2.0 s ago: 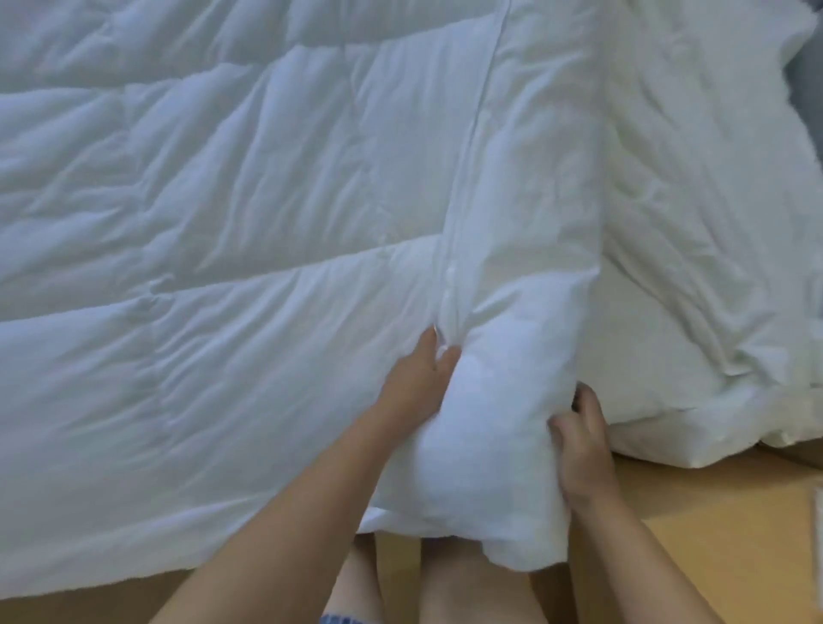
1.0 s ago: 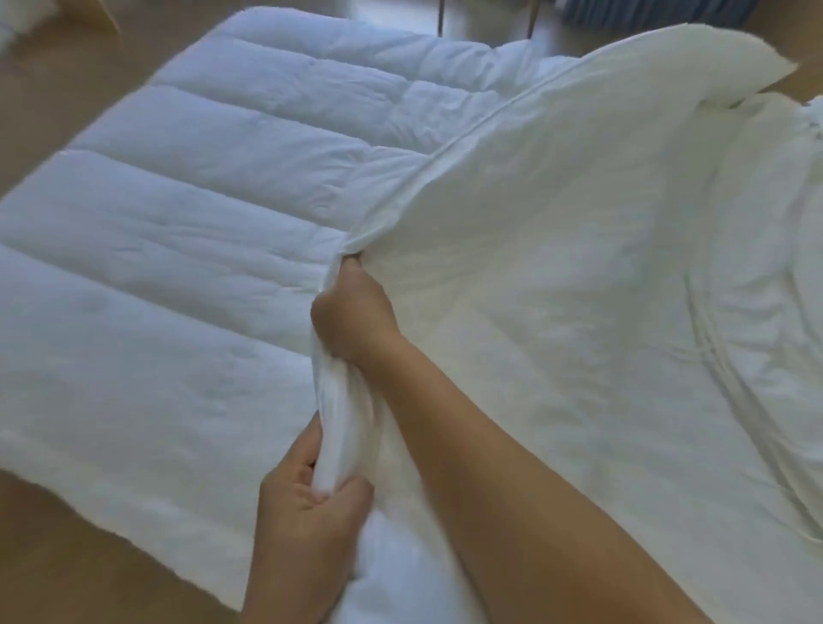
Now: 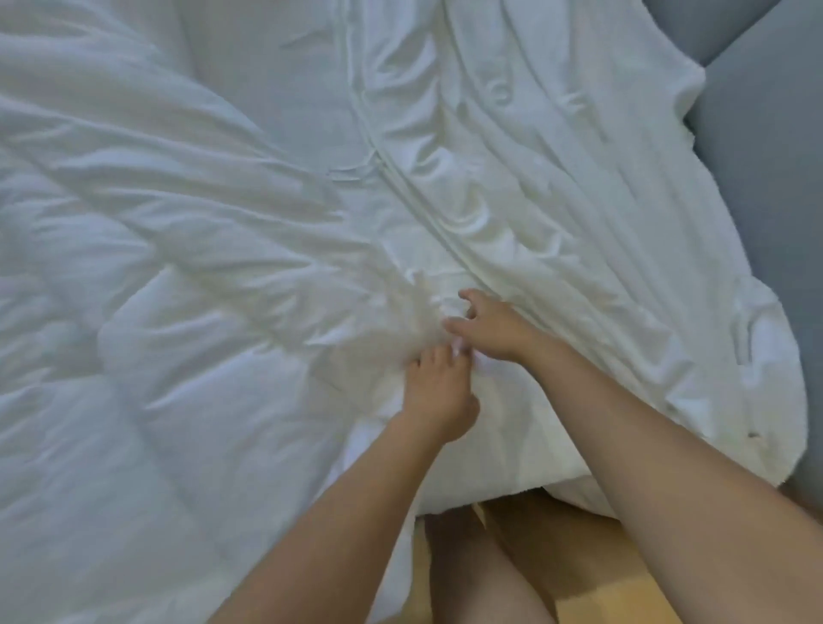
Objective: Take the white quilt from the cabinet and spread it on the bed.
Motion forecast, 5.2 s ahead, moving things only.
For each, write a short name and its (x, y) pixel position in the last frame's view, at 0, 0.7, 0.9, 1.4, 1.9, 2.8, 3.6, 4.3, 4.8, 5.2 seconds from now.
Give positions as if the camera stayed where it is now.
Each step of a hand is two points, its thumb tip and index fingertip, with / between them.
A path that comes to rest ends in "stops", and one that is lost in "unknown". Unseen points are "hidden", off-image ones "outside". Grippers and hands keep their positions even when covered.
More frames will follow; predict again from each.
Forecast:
white padded quilt: (167, 347) (208, 286) (109, 226) stops
white duvet cover: (566, 180) (619, 211) (625, 192) (708, 69) (758, 35) (684, 86) outside (766, 176) (771, 204) (773, 196)
left hand: (475, 389)/(463, 336) (480, 346)/(456, 362) (508, 285)/(516, 300) (591, 271)/(613, 284) (646, 209)/(645, 216) (591, 249)/(543, 281) (821, 309)/(817, 370) (809, 370)/(763, 445) (742, 449)/(646, 461) (750, 281)/(765, 347)
right hand: (444, 319)/(457, 292) (552, 310)/(557, 330) (520, 338)/(534, 346) (623, 277)/(621, 291) (725, 194)/(695, 246) (606, 310)/(598, 302) (650, 494)/(671, 485) (673, 451)/(682, 399) (733, 481)/(684, 441) (718, 477)/(808, 421)

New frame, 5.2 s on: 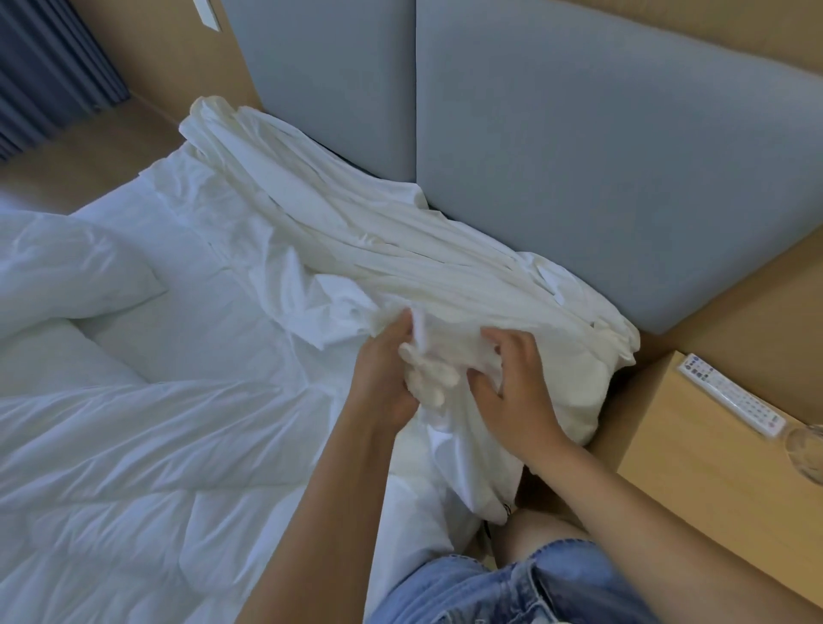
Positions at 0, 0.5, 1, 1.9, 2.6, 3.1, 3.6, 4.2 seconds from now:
white duvet cover: (392, 283) (392, 288) (391, 289) (397, 313) (415, 296) (421, 274) (414, 283) (417, 267)
left hand: (408, 307)/(434, 319) (418, 364)/(420, 361) (442, 324)/(450, 339) (469, 365)/(479, 395) (463, 365)/(472, 369) (488, 330)/(496, 332) (476, 372)/(486, 382) (434, 289)/(479, 296)
right hand: (473, 366)/(478, 326) (479, 372)/(464, 371) (458, 397)/(444, 381) (447, 409)/(444, 419) (490, 369)/(480, 371) (526, 368)/(517, 351) (503, 371)/(490, 375) (519, 352)/(510, 311)

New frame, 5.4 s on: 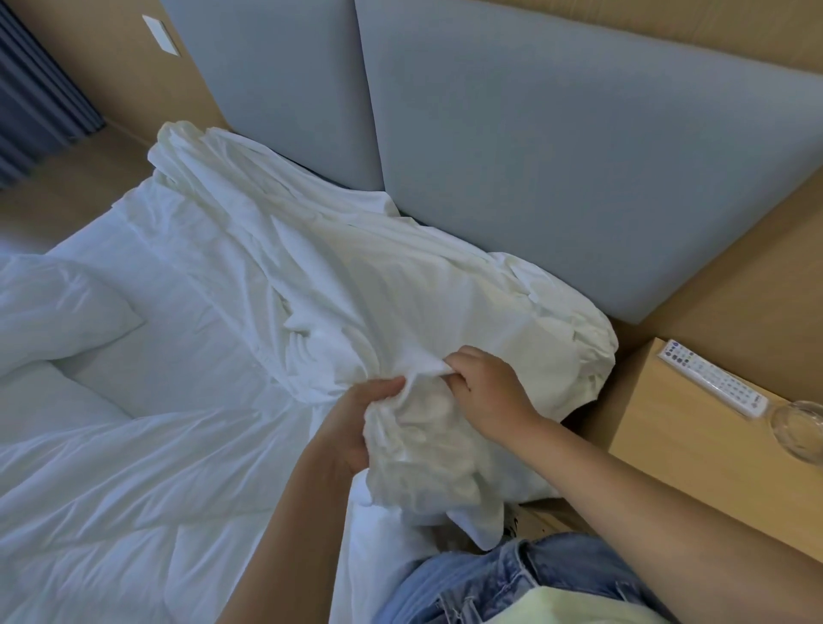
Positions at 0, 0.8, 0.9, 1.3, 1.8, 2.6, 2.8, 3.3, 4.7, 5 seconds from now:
white duvet cover: (360, 302) (364, 302) (363, 308) (360, 301) (337, 306) (326, 311) (325, 310) (318, 291) (317, 309) (313, 316)
left hand: (414, 387)/(429, 395) (409, 367)/(433, 382) (402, 352)/(438, 379) (395, 334)/(429, 352) (363, 331)/(414, 360) (368, 367)/(396, 365) (387, 346)/(411, 354) (389, 328)/(402, 338) (410, 351)/(419, 377) (399, 359)/(418, 382)
right hand: (450, 367)/(447, 379) (444, 360)/(434, 370) (415, 385)/(411, 397) (414, 357)/(414, 352) (380, 362)/(384, 379) (398, 396)/(384, 370) (422, 333)/(418, 345) (422, 312)/(407, 299) (397, 373)/(390, 372) (396, 352)/(383, 358)

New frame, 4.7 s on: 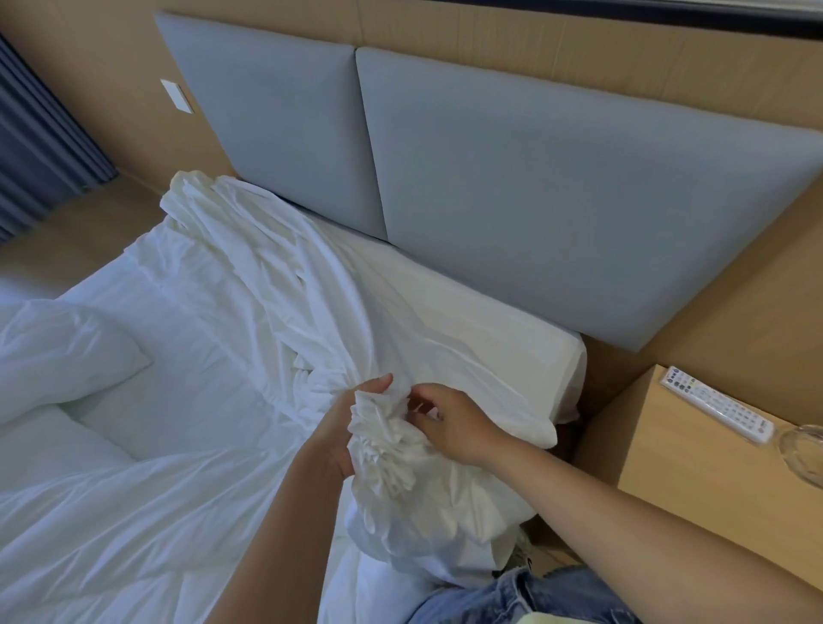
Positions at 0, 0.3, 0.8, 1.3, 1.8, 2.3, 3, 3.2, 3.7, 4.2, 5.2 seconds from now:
white duvet cover: (328, 347) (324, 355) (315, 346) (325, 339) (327, 337) (328, 336) (347, 337) (349, 335) (350, 335) (348, 345) (340, 337)
left hand: (419, 386)/(427, 411) (407, 394)/(427, 416) (391, 390)/(410, 384) (447, 409)/(451, 411) (407, 385)/(424, 375) (427, 395)/(431, 383) (430, 367)/(431, 371) (439, 384)/(448, 391) (419, 361)/(435, 359) (436, 417)/(435, 421) (411, 377)/(410, 381)
right hand: (405, 408)/(398, 407) (404, 387)/(392, 393) (362, 361)/(362, 329) (381, 328)/(394, 345) (402, 360)/(399, 359) (371, 335)/(402, 362) (466, 340)/(475, 362) (453, 307)/(469, 335) (480, 346)/(470, 357) (451, 306)/(444, 323) (415, 367)/(406, 377)

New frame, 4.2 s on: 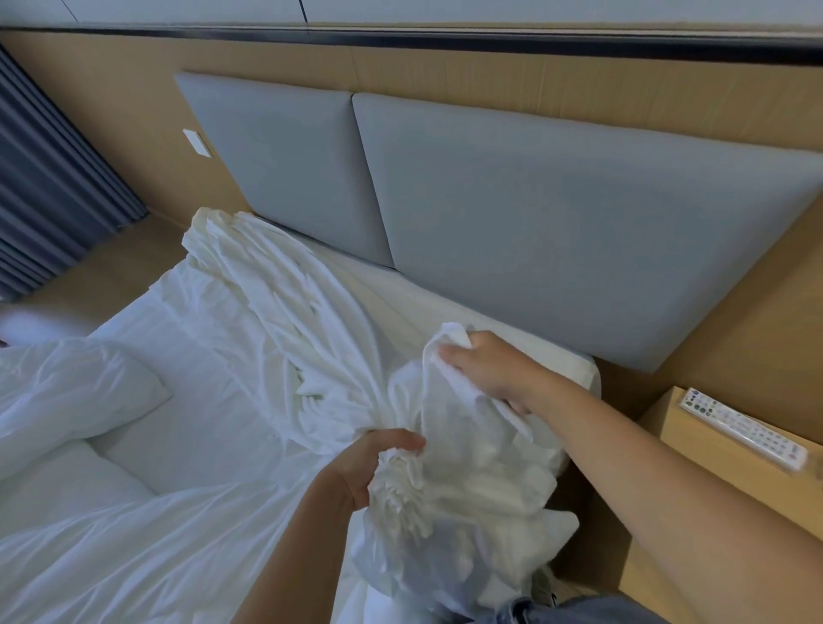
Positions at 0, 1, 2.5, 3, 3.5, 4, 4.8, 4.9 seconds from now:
white duvet cover: (341, 386) (335, 377) (340, 385) (352, 388) (357, 390) (361, 391) (408, 256) (421, 214)
left hand: (428, 457)/(428, 461) (403, 416)/(403, 420) (439, 439)/(447, 433) (459, 430)/(463, 436) (429, 423)/(430, 434) (441, 418)/(445, 422) (498, 180)/(526, 220) (489, 131)/(529, 159)
right hand: (441, 344)/(436, 360) (408, 406)/(403, 414) (434, 358)/(425, 382) (458, 426)/(439, 424) (562, 368)/(556, 367) (485, 414)/(482, 413) (479, 241)/(480, 246) (490, 203)/(488, 196)

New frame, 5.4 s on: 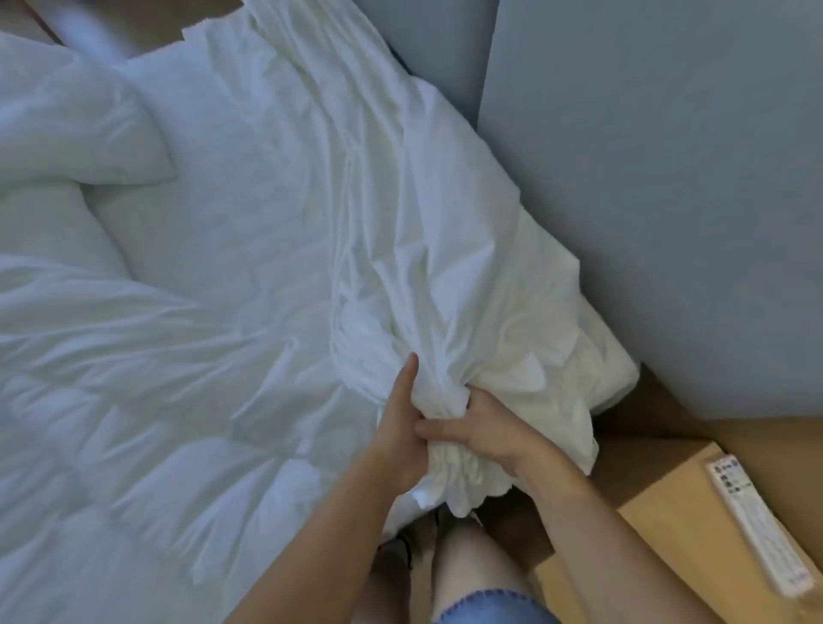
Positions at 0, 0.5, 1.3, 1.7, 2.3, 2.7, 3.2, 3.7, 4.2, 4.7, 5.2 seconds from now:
white padded quilt: (141, 437) (141, 437) (131, 411) (218, 323) (221, 353) (205, 352) (204, 346) (212, 348) (180, 335) (77, 384) (126, 338)
white duvet cover: (424, 257) (412, 323) (410, 265) (485, 183) (487, 228) (445, 226) (442, 228) (447, 224) (425, 228) (383, 240) (402, 232)
left hand: (425, 355)/(468, 367) (415, 414)/(430, 409) (349, 357)/(344, 326) (512, 273)/(519, 229) (487, 368)/(490, 389) (499, 341)/(503, 352) (474, 349)/(475, 350) (461, 354)/(471, 344) (397, 316)/(380, 314) (432, 314)/(415, 301) (443, 288)/(435, 290)
right hand: (414, 431)/(413, 396) (411, 414)/(409, 401) (467, 357)/(473, 363) (609, 269)/(606, 257) (538, 321)/(542, 330) (437, 397)/(466, 347) (491, 340)/(506, 355) (466, 348)/(477, 355) (504, 279)/(496, 286) (445, 308)/(441, 321) (453, 300)/(465, 317)

